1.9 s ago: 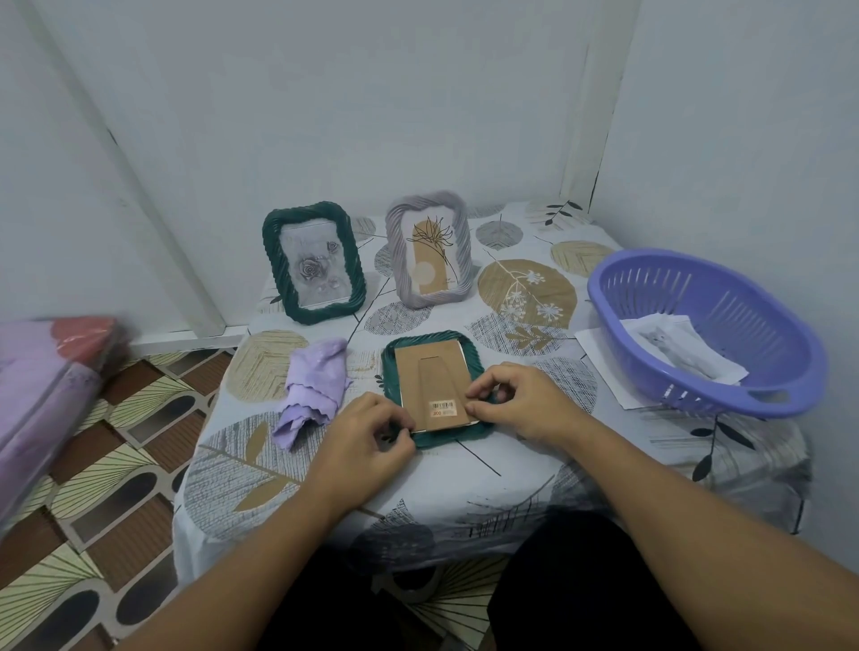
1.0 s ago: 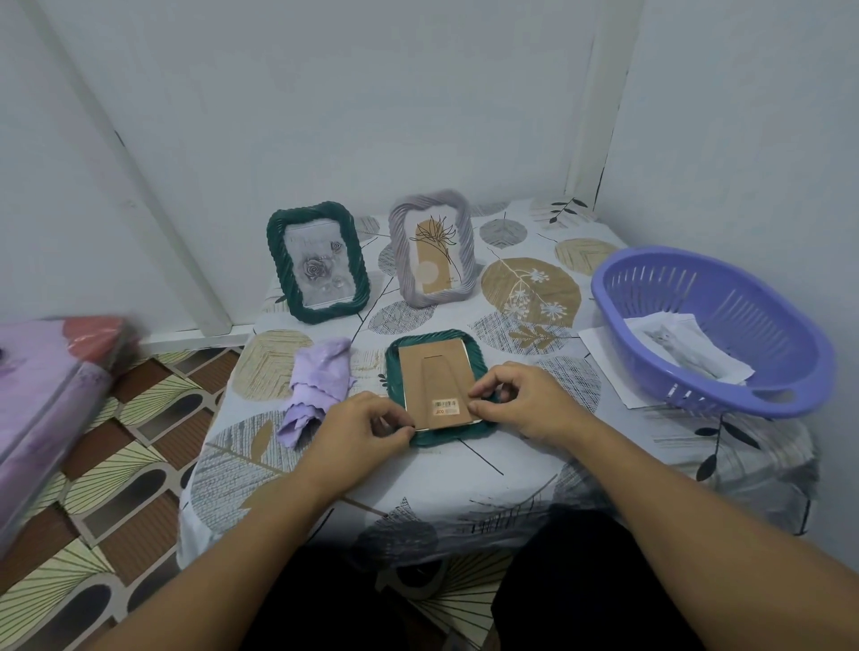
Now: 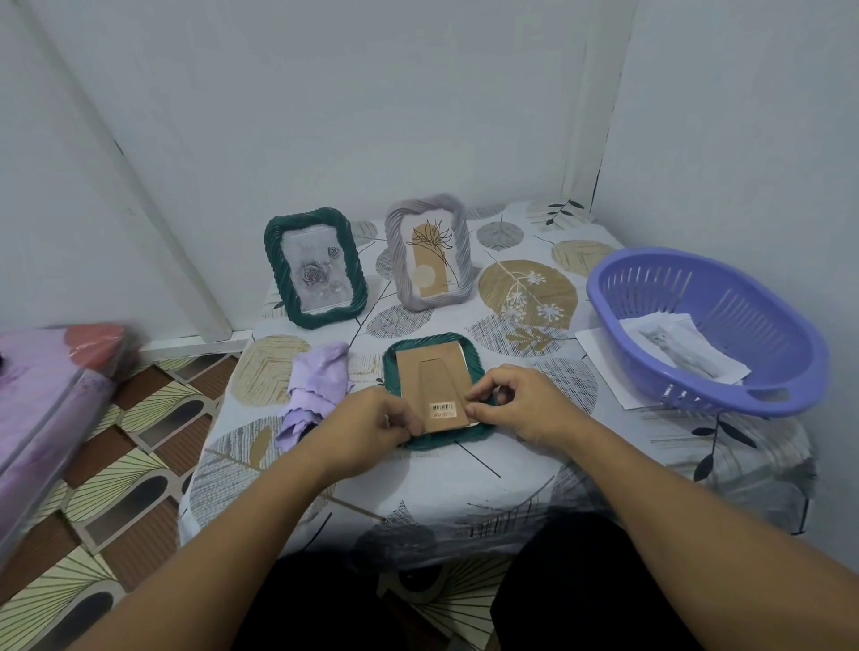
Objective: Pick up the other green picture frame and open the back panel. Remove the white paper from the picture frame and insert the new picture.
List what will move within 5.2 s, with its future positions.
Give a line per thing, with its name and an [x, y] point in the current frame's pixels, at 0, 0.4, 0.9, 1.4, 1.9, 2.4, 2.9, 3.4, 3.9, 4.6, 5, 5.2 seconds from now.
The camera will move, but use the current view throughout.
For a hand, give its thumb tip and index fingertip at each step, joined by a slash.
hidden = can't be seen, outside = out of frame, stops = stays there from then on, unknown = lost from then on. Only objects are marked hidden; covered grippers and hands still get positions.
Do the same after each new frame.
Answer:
brown cardboard back panel: [435, 387] [436, 387] [434, 389] [433, 390] [433, 389] [431, 385] [428, 384] [427, 373] [480, 317] [514, 373] stops
left hand: [404, 429]/[417, 434] [407, 400]/[411, 388] [414, 399]/[412, 393] [414, 399]/[411, 394] [412, 398]/[410, 391] [381, 371]/[380, 366] [391, 377]/[384, 371] [398, 379]/[384, 368] [401, 380]/[388, 374] stops
right hand: [467, 413]/[469, 401] [466, 411]/[468, 400] [479, 423]/[485, 416] [478, 424]/[477, 418] [470, 406]/[474, 412] [408, 383]/[445, 358] [409, 386]/[444, 362] [413, 364]/[441, 339] [465, 306]/[490, 290] [496, 369]/[521, 350] [481, 358]/[493, 346] [461, 369]/[473, 376]

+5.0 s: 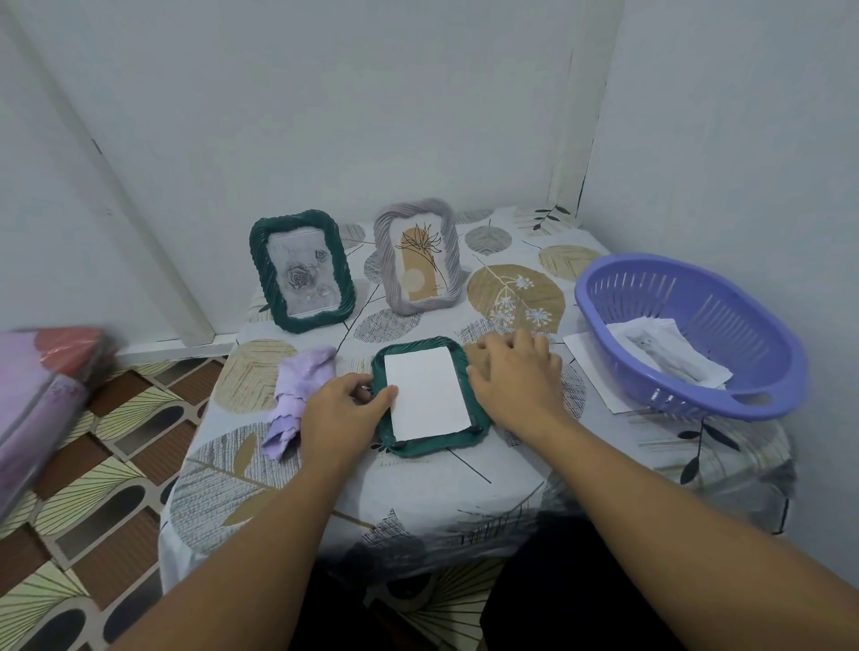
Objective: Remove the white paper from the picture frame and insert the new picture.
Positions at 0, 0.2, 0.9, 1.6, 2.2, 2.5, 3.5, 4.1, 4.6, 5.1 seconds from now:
white paper sheet: [427, 393] [423, 393] [415, 395] [416, 395] [416, 395] [418, 392] [435, 367] [450, 331] [487, 336] [574, 354]
left hand: [391, 383]/[376, 379] [390, 382]/[376, 380] [391, 384]/[377, 381] [392, 384]/[376, 380] [400, 386]/[382, 382] [401, 388]/[383, 378] [404, 385]/[383, 376] [403, 311]/[408, 345] [451, 341]/[450, 351] [527, 353]/[525, 362]
right hand: [471, 363]/[483, 350] [451, 374]/[463, 381] [443, 392]/[469, 394] [424, 394]/[454, 368] [426, 399]/[459, 366] [439, 395]/[461, 362] [469, 364]/[469, 364] [489, 328]/[484, 332] [554, 310]/[565, 292] [636, 361]/[625, 339]

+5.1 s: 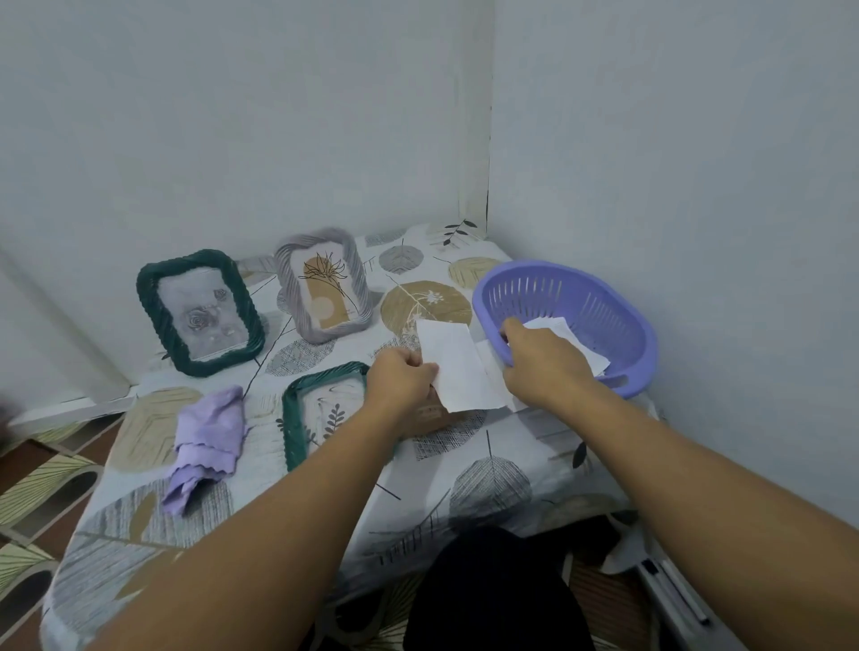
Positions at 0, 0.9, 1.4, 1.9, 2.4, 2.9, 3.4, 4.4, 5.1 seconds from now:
white paper sheet: [459, 365] [502, 381] stops
printed rose picture: [568, 345] [568, 345] [568, 345] [543, 340] [548, 319] [532, 264] [383, 274] [306, 412] [313, 411]
left hand: [429, 368]/[426, 377] [494, 362]/[481, 369] [497, 309]/[480, 310] [498, 319]/[477, 316] [503, 318]/[479, 313] [492, 287]/[483, 292] [394, 259]/[399, 292] [293, 393]/[287, 399] [305, 392]/[287, 374]
right hand: [523, 362]/[512, 343] [516, 361]/[511, 339] [546, 339]/[546, 334] [547, 368]/[565, 326] [546, 332]/[563, 336] [541, 277]/[547, 302] [416, 298]/[409, 273] [342, 384]/[356, 345] [349, 387]/[360, 370]

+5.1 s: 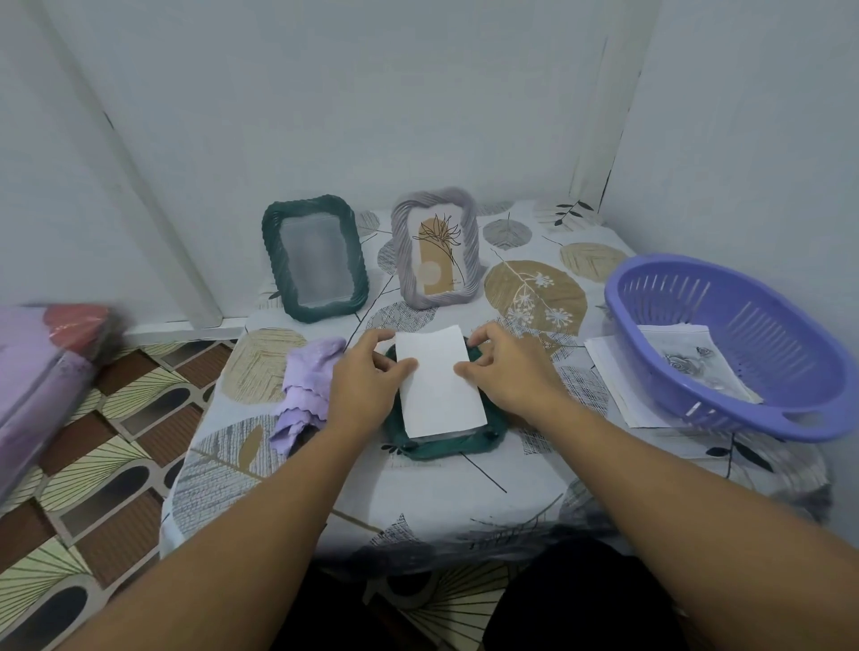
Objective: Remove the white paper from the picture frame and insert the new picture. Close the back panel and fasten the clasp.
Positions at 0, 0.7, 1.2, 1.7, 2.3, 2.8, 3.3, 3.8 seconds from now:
brown cardboard back panel: [529, 372] [529, 372] [529, 372] [529, 372] [527, 381] [536, 364] [470, 345] [441, 380]
printed rose picture: [439, 381] [441, 389] [441, 392] [445, 393] [427, 440] stops
left hand: [413, 357]/[397, 335] [424, 383]/[409, 363] [434, 395]/[416, 378] [437, 399]/[418, 379] [431, 373]/[422, 374] [435, 360]/[423, 347] [431, 328]/[439, 347] [403, 369]/[403, 379]
right hand: [460, 361]/[471, 345] [461, 376]/[470, 353] [445, 382]/[449, 366] [448, 382]/[455, 364] [507, 376]/[564, 340] [531, 338]/[554, 328] [478, 316]/[484, 315] [436, 370]/[448, 356]

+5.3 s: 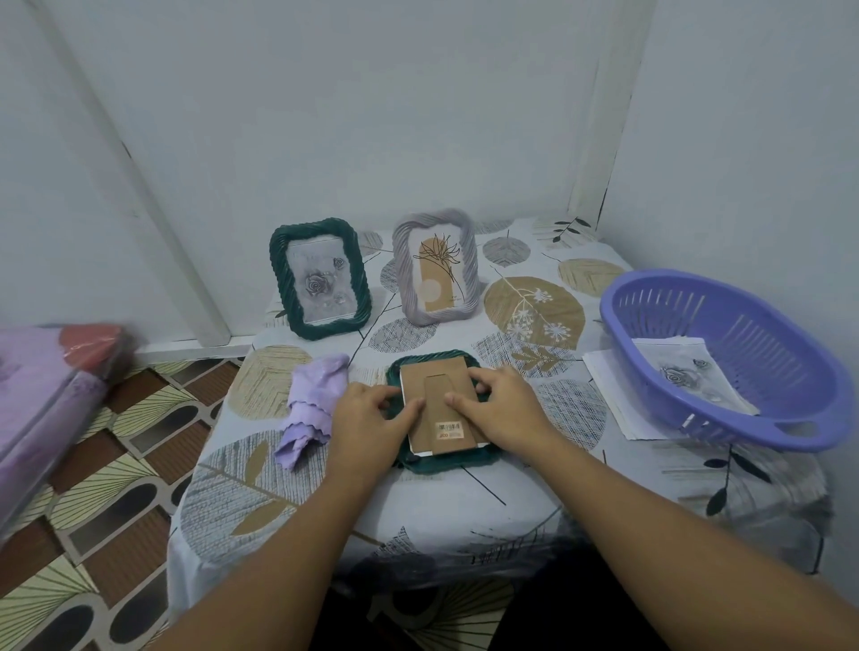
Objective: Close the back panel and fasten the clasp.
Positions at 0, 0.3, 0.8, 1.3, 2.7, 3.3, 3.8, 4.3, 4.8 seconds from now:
left hand: [418, 396]/[402, 388] [417, 396]/[400, 383] [419, 399]/[403, 378] [431, 401]/[410, 374] [423, 379]/[392, 367] [424, 379]/[393, 368] [425, 381]/[394, 364] [427, 382]/[401, 370] [426, 381]/[397, 365]
right hand: [448, 396]/[461, 384] [444, 400]/[464, 368] [441, 405]/[466, 372] [442, 405]/[467, 375] [443, 379]/[469, 362] [442, 372]/[432, 337] [436, 387]/[413, 369] [436, 385]/[413, 371] [435, 385]/[407, 366]

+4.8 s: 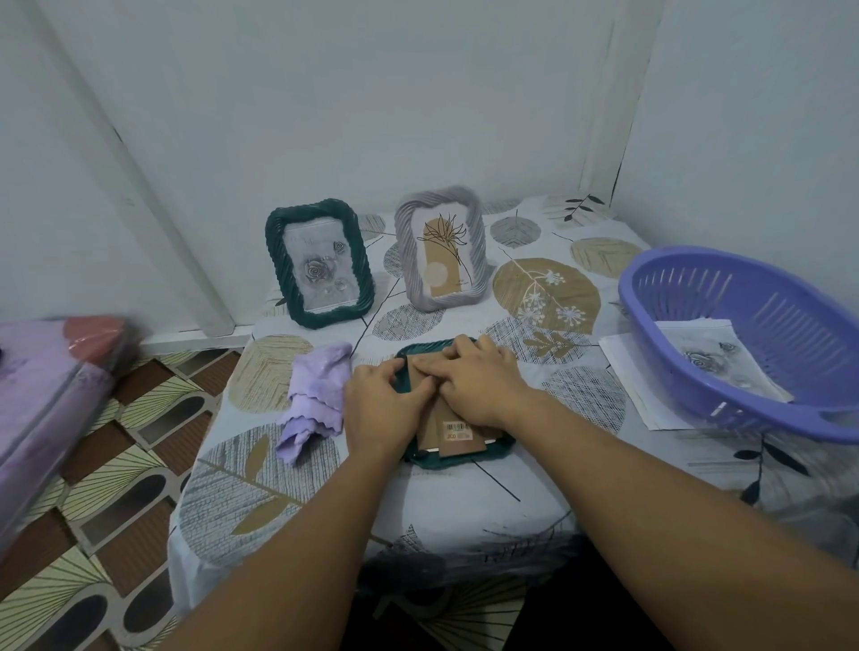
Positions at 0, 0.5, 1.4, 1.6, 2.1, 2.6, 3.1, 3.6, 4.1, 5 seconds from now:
left hand: [432, 370]/[402, 353] [434, 370]/[405, 355] [441, 379]/[427, 365] [448, 381]/[427, 369] [453, 380]/[428, 368] [454, 380]/[429, 367] [417, 383]/[416, 382] [427, 453]/[424, 454] [421, 440]/[420, 447] [444, 411]/[445, 386]
right hand: [442, 374]/[412, 355] [443, 373]/[412, 355] [457, 370]/[479, 341] [457, 369]/[485, 353] [454, 366]/[478, 343] [453, 365]/[472, 342] [430, 427]/[430, 393] [428, 429]/[431, 397] [429, 429]/[431, 394] [445, 414]/[435, 407]

